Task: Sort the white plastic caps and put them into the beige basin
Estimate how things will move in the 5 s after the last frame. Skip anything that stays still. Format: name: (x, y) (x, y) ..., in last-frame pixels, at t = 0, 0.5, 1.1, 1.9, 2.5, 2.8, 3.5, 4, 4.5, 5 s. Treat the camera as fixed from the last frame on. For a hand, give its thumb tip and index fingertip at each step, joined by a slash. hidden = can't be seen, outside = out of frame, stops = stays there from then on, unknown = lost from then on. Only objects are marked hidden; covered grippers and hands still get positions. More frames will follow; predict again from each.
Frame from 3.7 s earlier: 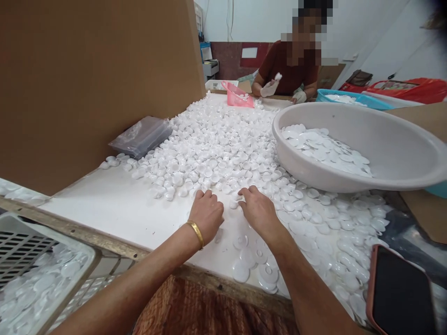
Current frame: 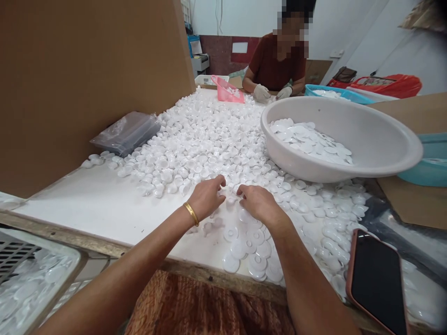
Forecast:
white round plastic cap: hidden (240, 196) (243, 191) (234, 193) (232, 193) (232, 194) stops
left hand: (222, 197)/(225, 190) (226, 206)/(228, 203) (155, 197)/(154, 188) (166, 204)/(166, 209) (150, 199)/(150, 203) (161, 196)/(152, 195) (154, 197)/(156, 198) (149, 209)/(151, 205) (178, 193)/(177, 189) (180, 199)/(182, 197)
right hand: (244, 202)/(238, 196) (246, 193)/(239, 196) (242, 191)/(242, 193) (234, 193)/(233, 195) (233, 192)/(232, 195) (232, 193)/(231, 195) (231, 194)/(230, 197) (231, 194)/(230, 195) (229, 195)/(228, 197) (229, 195)/(227, 197)

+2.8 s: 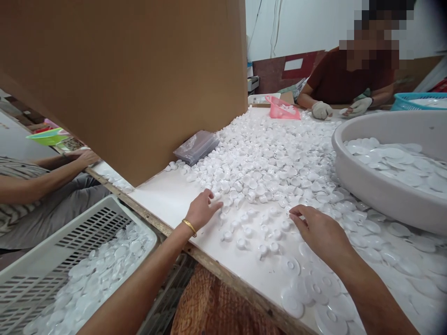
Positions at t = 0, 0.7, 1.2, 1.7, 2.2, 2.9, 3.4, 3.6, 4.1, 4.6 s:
left hand: (221, 202)/(213, 199) (215, 202)/(215, 203) (211, 211)/(212, 208) (237, 203)/(235, 198) (238, 208)/(238, 207) (233, 201)/(234, 209) (226, 197)/(224, 193) (226, 199)/(227, 195) (228, 200)/(228, 200) (233, 196)/(235, 194)

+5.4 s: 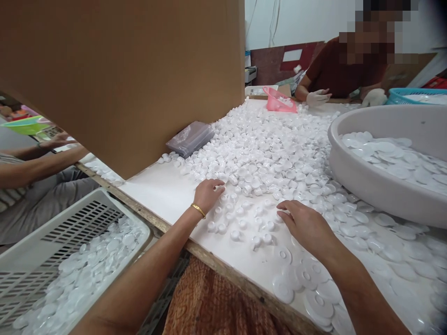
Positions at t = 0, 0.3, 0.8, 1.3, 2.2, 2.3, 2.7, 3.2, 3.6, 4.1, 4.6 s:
white round plastic cap: (282, 210) (281, 212) (281, 212) (280, 213) (284, 209) (288, 206) (298, 238) (296, 254) (296, 239) (271, 230) (270, 228)
left hand: (221, 186)/(224, 184) (201, 189)/(203, 186) (210, 194)/(211, 202) (198, 185)/(193, 187) (214, 184)/(211, 182) (216, 183)/(211, 182) (201, 194)/(204, 191) (218, 202)/(219, 197) (236, 210)/(236, 208) (232, 215)/(233, 212) (227, 221)/(230, 218)
right hand: (283, 211)/(279, 211) (282, 212)/(278, 211) (281, 213)/(277, 212) (280, 213)/(276, 213) (285, 211)/(280, 210) (289, 207)/(284, 205) (300, 241)/(293, 235) (290, 254)/(293, 252) (292, 236)/(294, 239) (267, 227)/(269, 229) (266, 224)/(269, 228)

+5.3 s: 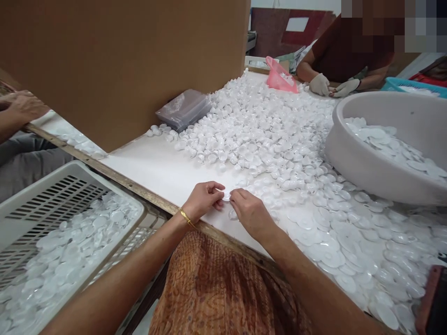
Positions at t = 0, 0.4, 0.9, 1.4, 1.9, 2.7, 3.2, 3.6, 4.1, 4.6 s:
white round plastic cap: hidden hidden hidden hidden (303, 240) (232, 213) (231, 210) (232, 206) (231, 207) (233, 201)
left hand: (227, 195)/(226, 190) (226, 195)/(225, 190) (229, 191)/(225, 191) (225, 188)/(219, 183) (289, 246)/(288, 239) (234, 208)/(231, 212) (235, 209)/(228, 212) (236, 208)/(223, 216) (234, 207)/(223, 217) (232, 199)/(224, 209)
right hand: (234, 200)/(230, 204) (233, 204)/(224, 198) (229, 209)/(223, 198) (244, 211)/(238, 195) (304, 247)/(297, 237) (241, 223)/(234, 215) (240, 227)/(231, 214) (237, 228)/(230, 213) (239, 230)/(229, 215) (246, 220)/(247, 198)

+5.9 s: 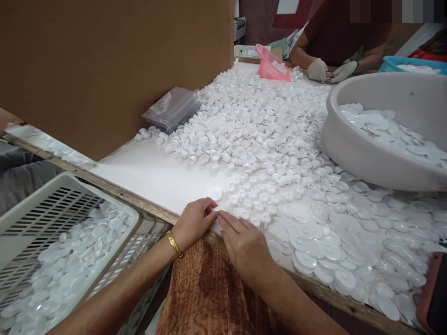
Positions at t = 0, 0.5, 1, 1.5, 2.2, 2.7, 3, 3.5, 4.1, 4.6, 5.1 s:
white round plastic cap: (217, 212) (218, 213) (206, 202) (172, 193) stops
white round plastic cap: (274, 251) (274, 251) (274, 251) (275, 232) (229, 206) (234, 215) (235, 214) (235, 211) (217, 213) (195, 208) (195, 208)
white round plastic cap: hidden hidden hidden hidden hidden hidden hidden hidden hidden (286, 236) (241, 219)
left hand: (219, 210)/(218, 212) (226, 210)/(214, 216) (223, 210)/(219, 204) (270, 247)/(267, 243) (233, 206)/(227, 205) (236, 214)/(233, 212) (236, 213)/(232, 210) (238, 210)/(230, 210) (228, 210)/(225, 207) (276, 244)/(271, 245) (242, 217)/(241, 220)
right hand: (228, 231)/(218, 216) (226, 229)/(217, 216) (295, 243)/(289, 241) (281, 225)/(272, 221) (241, 221)/(242, 217) (241, 219)/(243, 217) (242, 227)/(235, 217) (241, 227)/(234, 214) (252, 220)/(241, 207) (292, 221)/(283, 216) (248, 223)/(249, 220)

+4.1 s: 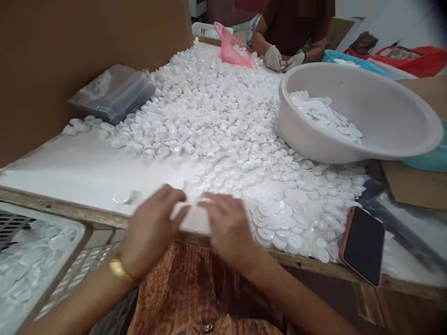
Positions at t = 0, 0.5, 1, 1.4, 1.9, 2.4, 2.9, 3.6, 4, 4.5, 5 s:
white round plastic cap: (180, 209) (154, 209) stops
white round plastic cap: hidden (246, 219) (204, 212) (206, 210) (206, 207) (206, 207) (208, 207) (175, 211) (148, 210) stops
white round plastic cap: hidden hidden hidden hidden hidden hidden hidden hidden (263, 232) (224, 217) (220, 215)
left hand: (186, 205)/(184, 202) (238, 228)/(235, 230) (204, 209)/(204, 212) (207, 208)/(205, 209) (208, 207)/(203, 209) (208, 206)/(201, 210) (208, 204)/(197, 219) (177, 206)/(162, 218) (230, 211)/(228, 204) (211, 212)/(219, 205) (220, 214)/(213, 217)
right hand: (211, 211)/(200, 200) (250, 205)/(243, 201) (211, 214)/(212, 211) (210, 213)/(214, 211) (212, 223)/(204, 215) (216, 226)/(205, 214) (218, 227)/(206, 213) (212, 233)/(202, 219) (267, 218)/(265, 220) (227, 214)/(227, 210) (220, 211)/(223, 209)

